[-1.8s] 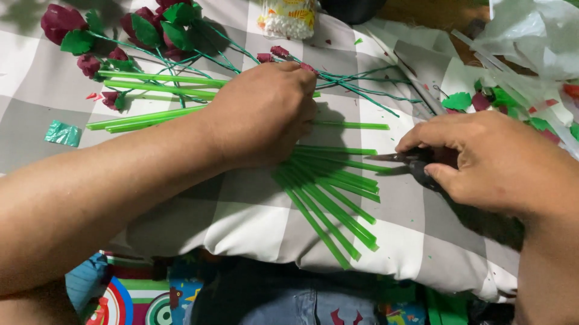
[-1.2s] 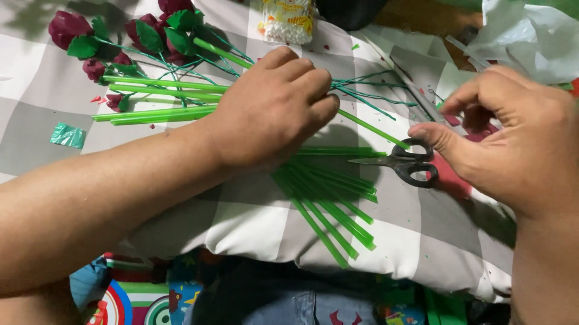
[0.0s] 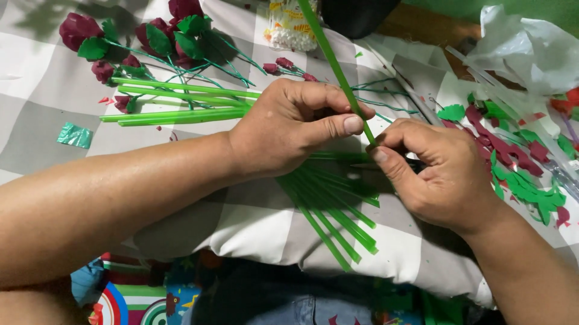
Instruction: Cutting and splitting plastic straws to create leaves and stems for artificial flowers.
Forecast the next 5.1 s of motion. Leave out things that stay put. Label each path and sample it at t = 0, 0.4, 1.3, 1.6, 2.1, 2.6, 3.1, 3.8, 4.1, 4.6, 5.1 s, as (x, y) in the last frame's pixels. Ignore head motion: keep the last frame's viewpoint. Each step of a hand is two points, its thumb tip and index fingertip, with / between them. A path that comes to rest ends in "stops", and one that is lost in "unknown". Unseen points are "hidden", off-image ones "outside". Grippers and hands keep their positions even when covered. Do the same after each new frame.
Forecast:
long green plastic straw: (342, 79) (337, 80) (405, 124) (409, 127) (404, 133) (405, 134) (383, 102) (353, 100) (351, 99) (354, 110) (348, 104)
left hand: (360, 126)/(362, 128) (359, 132)/(362, 133) (349, 164)/(334, 161) (351, 163)/(334, 160) (348, 165)/(330, 159) (346, 160)/(331, 157) (336, 80)/(322, 60) (347, 86)/(339, 95) (344, 87)/(339, 89) (355, 107)/(353, 102) (351, 92)/(354, 95)
right hand: (376, 149)/(381, 157) (379, 156)/(376, 153) (410, 136)/(446, 89) (435, 127)/(467, 87) (431, 129)/(456, 98) (433, 130)/(449, 112) (417, 131)/(435, 134) (370, 164)/(384, 130) (367, 171)/(381, 132) (371, 157)/(379, 148) (389, 147)/(386, 139)

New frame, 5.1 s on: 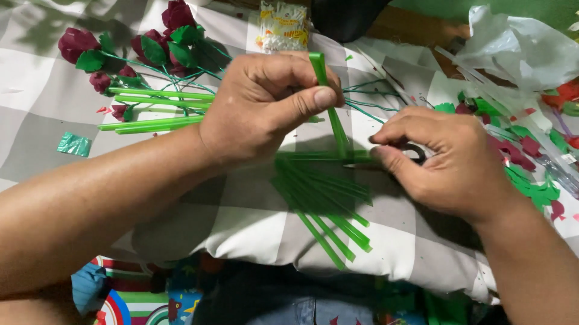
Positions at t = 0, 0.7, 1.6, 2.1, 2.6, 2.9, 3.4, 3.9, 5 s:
black-handled scissors: (400, 160) (392, 169) (410, 161) (383, 187) (386, 190) (382, 189) (403, 184) (395, 145) (389, 163)
long green plastic straw: (331, 108) (312, 92) (320, 114) (325, 138) (333, 138) (345, 147) (344, 151) hidden hidden
left hand: (333, 96)/(336, 99) (314, 77)/(313, 85) (332, 113)/(328, 120) (340, 138)/(328, 139) (342, 149)/(333, 141) (343, 154)/(341, 147) (337, 156)/(334, 151) (343, 212)/(357, 185) (312, 122)/(296, 117)
right hand: (376, 149)/(373, 141) (417, 181)/(398, 166) (426, 163)/(400, 145) (385, 206)/(366, 180) (391, 217)/(370, 183) (384, 216)/(363, 188) (395, 208)/(384, 172) (415, 156)/(392, 128) (393, 138)/(395, 121)

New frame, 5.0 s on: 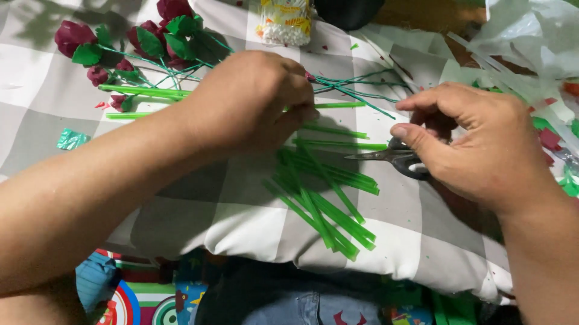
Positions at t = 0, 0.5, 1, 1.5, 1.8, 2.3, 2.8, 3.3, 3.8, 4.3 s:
long green plastic straw: (312, 107) (346, 132) (316, 46) (320, 67) (316, 88) (339, 128) (343, 143) (344, 147) (344, 125) (367, 150)
left hand: (312, 113)/(296, 108) (348, 138)/(337, 128) (323, 68)/(327, 62) (319, 59)/(311, 71) (305, 84)/(299, 90) (325, 136)/(307, 143) (330, 152)/(303, 156) (335, 151)/(315, 160) (351, 124)/(344, 140) (358, 165)/(352, 169)
right hand: (398, 130)/(401, 111) (371, 144)/(376, 136) (408, 109)/(407, 116) (369, 154)/(377, 165) (381, 148)/(377, 166) (398, 117)/(396, 111) (408, 107)/(411, 108) (405, 129)/(409, 120) (389, 130)/(388, 108) (385, 131)/(383, 134)

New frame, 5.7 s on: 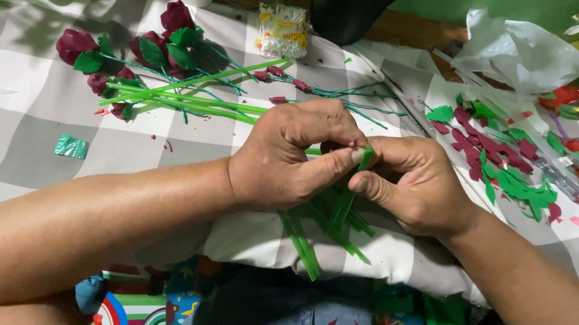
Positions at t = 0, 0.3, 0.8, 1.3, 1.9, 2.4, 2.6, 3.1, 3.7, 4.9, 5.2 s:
black-handled scissors: (389, 166) (389, 166) (389, 166) (389, 166) (389, 166) (389, 166) (389, 166) (394, 166) (398, 168) (382, 177) (382, 176)
long green plastic straw: (351, 190) (353, 192) (357, 158) (354, 153) (332, 109) (320, 94) (324, 102) (319, 115) (314, 108) (347, 124) (352, 131)
short green straw piece: (348, 244) (348, 244) (348, 244) (348, 244) (393, 282) (348, 198) (339, 195) stops
short green straw piece: hidden hidden (456, 152) (456, 152) (456, 152) (407, 161) (394, 163) (367, 125) stops
left hand: (362, 151)/(366, 158) (366, 161)/(361, 158) (347, 113)/(340, 126) (357, 132)/(346, 143) (333, 87)/(316, 101) (320, 71)/(320, 75) (325, 83)/(323, 82) (328, 97)/(328, 106) (323, 99)/(332, 96) (339, 124)/(351, 120) (345, 131)/(352, 131)
right hand: (352, 182)/(348, 181) (347, 178)/(355, 185) (352, 174)/(364, 182) (344, 174)/(354, 177) (403, 238)/(397, 246) (402, 181)/(389, 174) (433, 175)/(419, 170) (413, 171)/(398, 161) (419, 171)/(393, 160) (387, 201)/(362, 167) (390, 205)/(361, 166)

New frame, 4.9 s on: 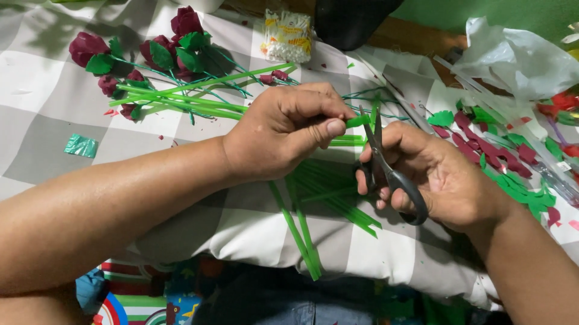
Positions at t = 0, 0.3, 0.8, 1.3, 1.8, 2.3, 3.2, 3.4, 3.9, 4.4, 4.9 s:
black-handled scissors: (386, 172) (386, 170) (429, 112) (391, 154) (384, 167) stops
long green plastic straw: (351, 124) (355, 131) (348, 177) hidden hidden hidden hidden hidden hidden hidden hidden
long green plastic straw: hidden hidden hidden hidden (294, 104) (273, 102) (314, 74) (324, 75) (323, 77) (325, 83) (329, 113)
long green plastic straw: (203, 84) (203, 84) (203, 84) (275, 71) (199, 72) (209, 41) stops
left hand: (343, 124)/(354, 121) (349, 131)/(355, 131) (351, 184)/(360, 162) (265, 118)/(273, 104) (283, 95)/(275, 101) (344, 147)/(335, 138) (327, 92)/(335, 77) (320, 76)/(326, 82) (314, 78)/(313, 82) (319, 85)/(330, 85) (326, 108)/(312, 116)
right hand: (389, 199)/(365, 166) (392, 203)/(364, 165) (406, 135)/(424, 103) (410, 163)/(386, 144) (400, 167)/(382, 158) (369, 169)/(368, 138) (387, 133)/(387, 139) (385, 135)/(385, 138) (370, 148)/(375, 159) (369, 149)/(374, 159) (391, 136)/(384, 138)

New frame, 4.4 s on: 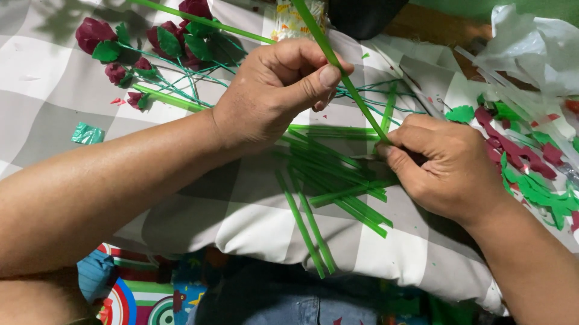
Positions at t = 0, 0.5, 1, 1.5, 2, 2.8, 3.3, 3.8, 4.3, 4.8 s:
long green plastic straw: (340, 72) (343, 104) (346, 145) (351, 151) (340, 87) (394, 121) (396, 124) (395, 119) (385, 137) (392, 126)
left hand: (335, 74)/(346, 74) (341, 99)/(326, 107) (340, 158)/(330, 157) (345, 163)/(335, 158) (335, 82)/(326, 78) (341, 149)/(333, 148) (338, 149)/(319, 146) (336, 154)/(323, 149) (335, 155)/(331, 159) (343, 143)/(335, 145)
right hand: (384, 144)/(389, 154) (408, 130)/(400, 132) (423, 116)/(418, 101) (430, 121)/(421, 112) (423, 122)/(419, 119) (433, 116)/(436, 115) (431, 118)/(431, 113) (451, 121)/(456, 81) (433, 119)/(429, 114) (444, 110)/(441, 108)

